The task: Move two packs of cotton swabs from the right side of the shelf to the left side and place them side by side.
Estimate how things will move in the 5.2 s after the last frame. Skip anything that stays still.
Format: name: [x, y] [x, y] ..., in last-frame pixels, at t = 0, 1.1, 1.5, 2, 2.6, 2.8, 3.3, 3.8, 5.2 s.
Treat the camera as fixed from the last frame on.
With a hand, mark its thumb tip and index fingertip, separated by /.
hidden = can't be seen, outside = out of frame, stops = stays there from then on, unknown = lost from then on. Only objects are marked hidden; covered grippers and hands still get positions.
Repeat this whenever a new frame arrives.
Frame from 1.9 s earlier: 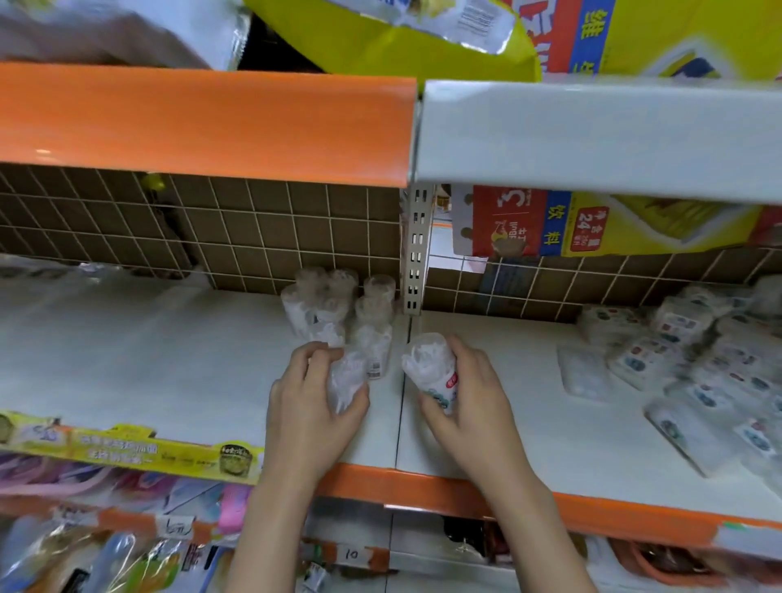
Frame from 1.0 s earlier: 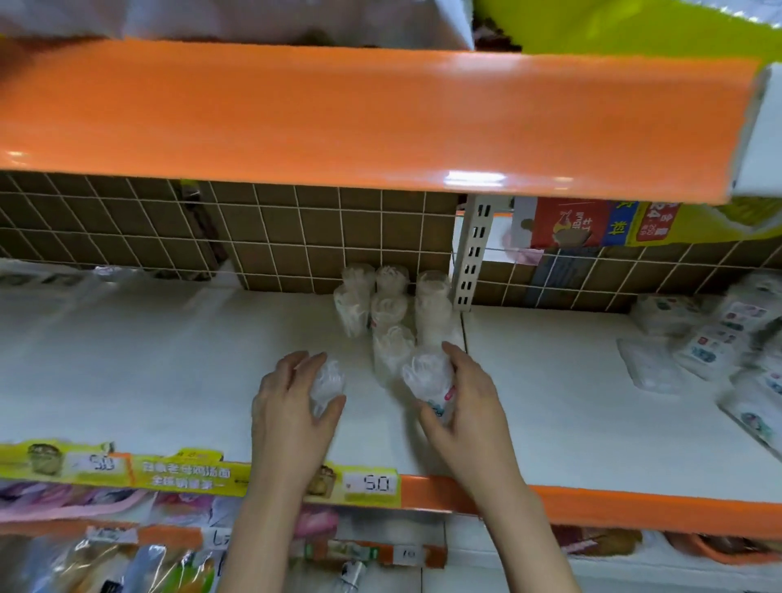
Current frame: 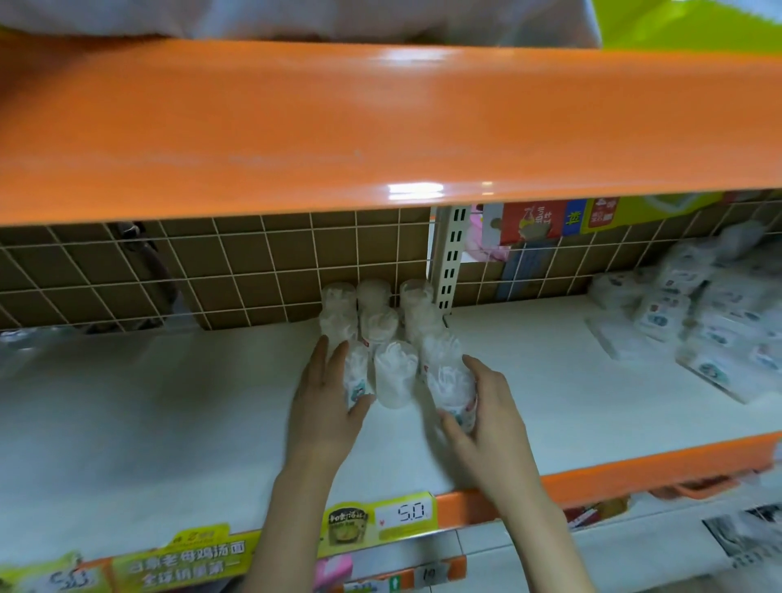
round clear cotton swab tub: [723, 370] [723, 370] [723, 370] [723, 370] [723, 370] [723, 370] [723, 370] [729, 372] outside
left hand: [367, 388]/[343, 337] [504, 357]/[480, 339] [615, 396]/[588, 380] [591, 369]/[572, 357] [719, 355]/[676, 354] [766, 353]/[712, 356] outside/[702, 342] [759, 391]/[708, 332] outside
right hand: [445, 415]/[459, 357] [586, 407]/[576, 375] [676, 419]/[659, 390] [703, 374]/[692, 346] outside outside outside outside outside

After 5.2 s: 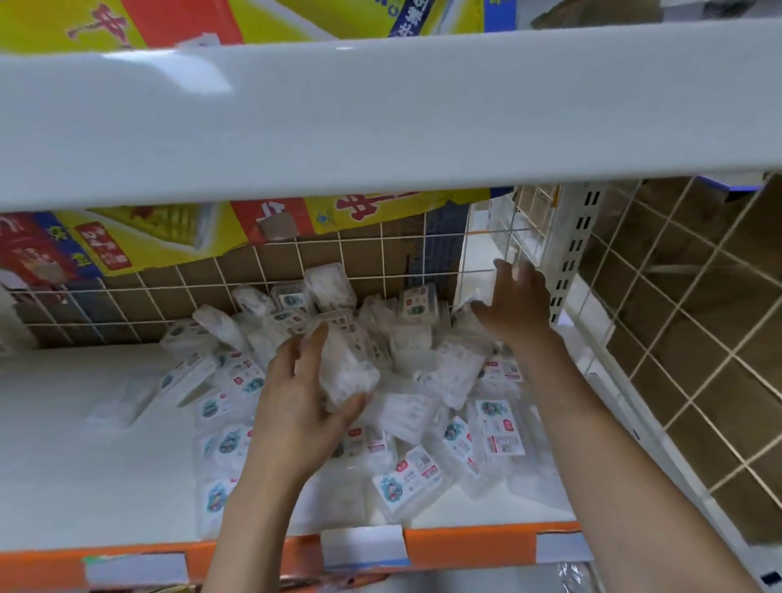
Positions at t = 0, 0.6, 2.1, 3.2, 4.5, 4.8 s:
round clear cotton swab tub: [346, 367] [364, 365] [220, 411] outside outside outside
flat clear cotton swab box: hidden [503, 304] [350, 351] [13, 408] outside outside
left hand: [365, 395]/[326, 324] [382, 391]/[346, 321] [251, 443]/[208, 352] outside outside outside
right hand: [476, 296]/[500, 260] [506, 322]/[512, 292] [357, 374]/[363, 333] [17, 427]/[11, 391] outside outside

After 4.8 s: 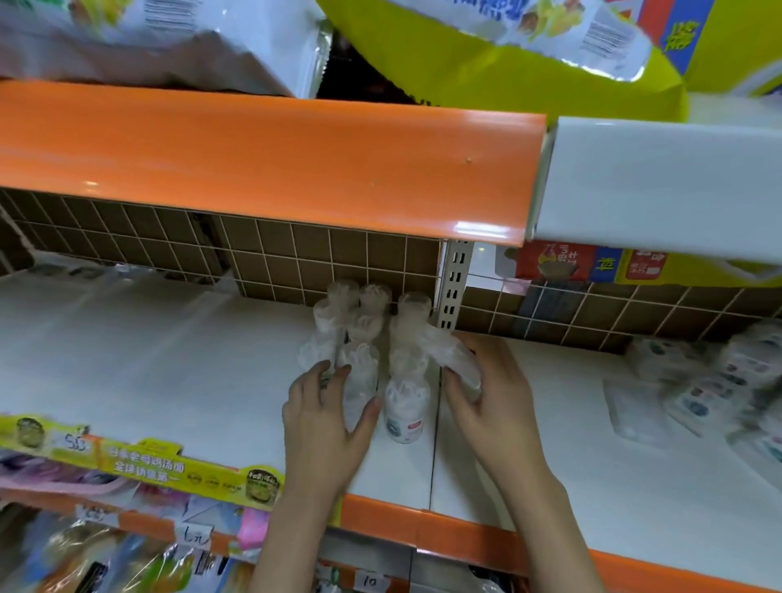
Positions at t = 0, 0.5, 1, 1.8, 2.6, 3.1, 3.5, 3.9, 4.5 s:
flat clear cotton swab box: [450, 356] [383, 337] [238, 327] [185, 320] [135, 327] [129, 313] [132, 282] [119, 278] [123, 280]
left hand: [374, 398]/[345, 375] [272, 365]/[261, 339] [134, 365]/[130, 351] [84, 339]/[97, 336] [15, 307]/[46, 307] [32, 318]/[54, 320] [30, 322]/[50, 324] [31, 324]/[52, 326] [105, 334]/[120, 328]
right hand: [452, 373]/[446, 337] [379, 346]/[377, 313] [217, 339]/[230, 309] [167, 319]/[169, 283] [128, 314]/[145, 310] [104, 329]/[119, 310] [101, 298]/[118, 274] [84, 303]/[117, 284] [167, 355]/[184, 336]

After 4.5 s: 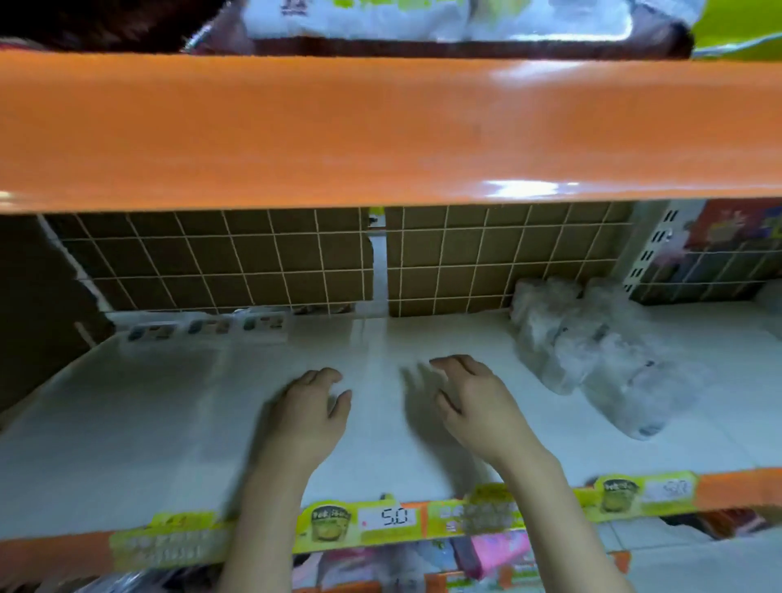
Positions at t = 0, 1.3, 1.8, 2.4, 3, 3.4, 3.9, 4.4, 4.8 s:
left hand: [350, 387]/[339, 378] [558, 413]/[534, 393] outside outside/[777, 352] outside outside outside outside outside
right hand: [442, 392]/[434, 368] [720, 388]/[702, 361] outside outside outside outside outside outside outside

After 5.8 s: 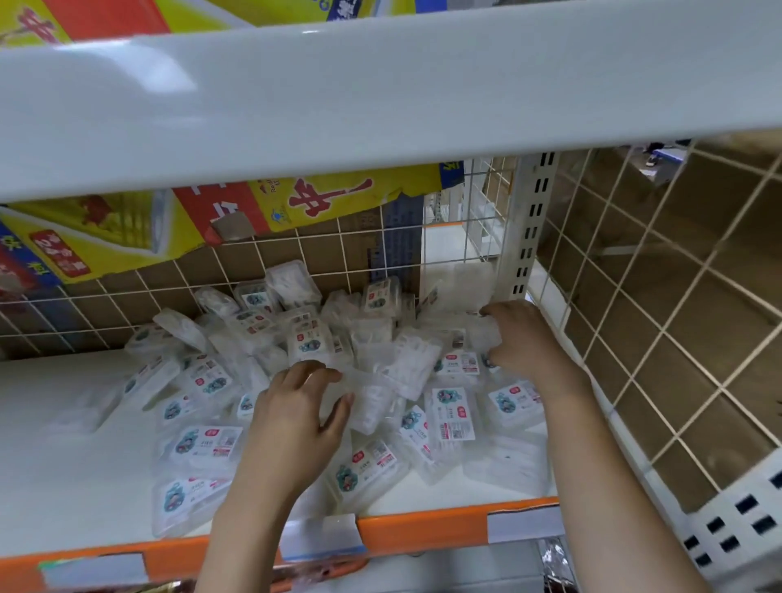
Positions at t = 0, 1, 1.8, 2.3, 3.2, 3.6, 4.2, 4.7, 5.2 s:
round clear cotton swab tub: [484, 333] [481, 354] [138, 383] outside outside outside outside outside outside
flat clear cotton swab box: [412, 361] [400, 327] [63, 417] outside outside outside outside outside outside
left hand: [350, 396]/[338, 389] [408, 356]/[376, 298] [37, 440]/outside outside outside outside outside outside outside
right hand: [494, 355]/[482, 310] [468, 377]/[480, 327] [103, 412]/[131, 354] outside outside outside outside outside outside

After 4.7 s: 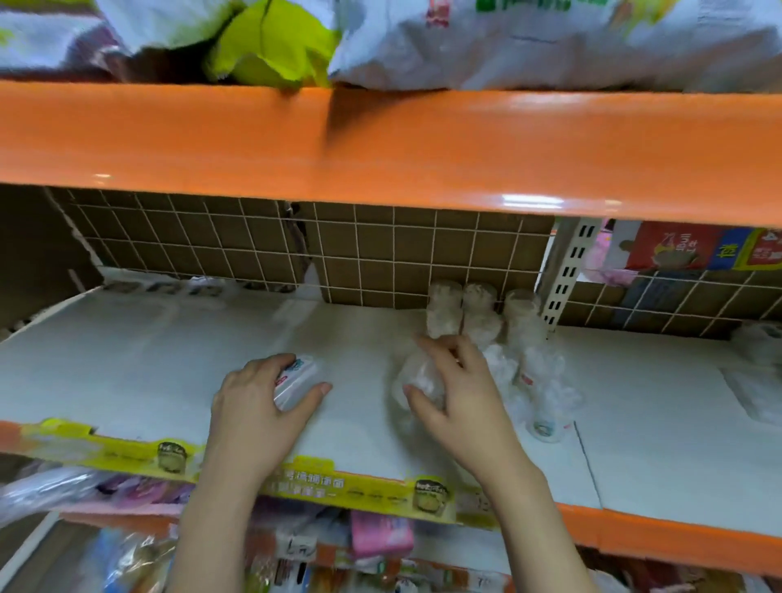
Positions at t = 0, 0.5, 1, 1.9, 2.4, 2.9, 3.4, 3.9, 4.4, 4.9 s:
round clear cotton swab tub: [419, 381] [461, 395] [444, 389] [437, 404] [437, 404] [437, 404] [437, 404] [437, 404] [437, 404] hidden
flat clear cotton swab box: [296, 381] [283, 375] [308, 363] [188, 337] [136, 326] [203, 297] [231, 293] stops
left hand: [326, 384]/[296, 364] [315, 386]/[302, 362] [338, 376]/[322, 352] [188, 330]/[195, 296] [183, 363]/[168, 290] [243, 322]/[212, 271] [264, 295]/[249, 280] [256, 314]/[271, 291] [256, 314]/[268, 284] [301, 359]/[305, 356]
right hand: [408, 387]/[415, 339] [441, 405]/[456, 362] [418, 388]/[438, 352] [273, 349]/[292, 326] [268, 340]/[286, 343] [269, 339]/[289, 342] [274, 342]/[289, 342] [273, 342]/[287, 344] [269, 341]/[286, 346] [382, 347]/[395, 326]

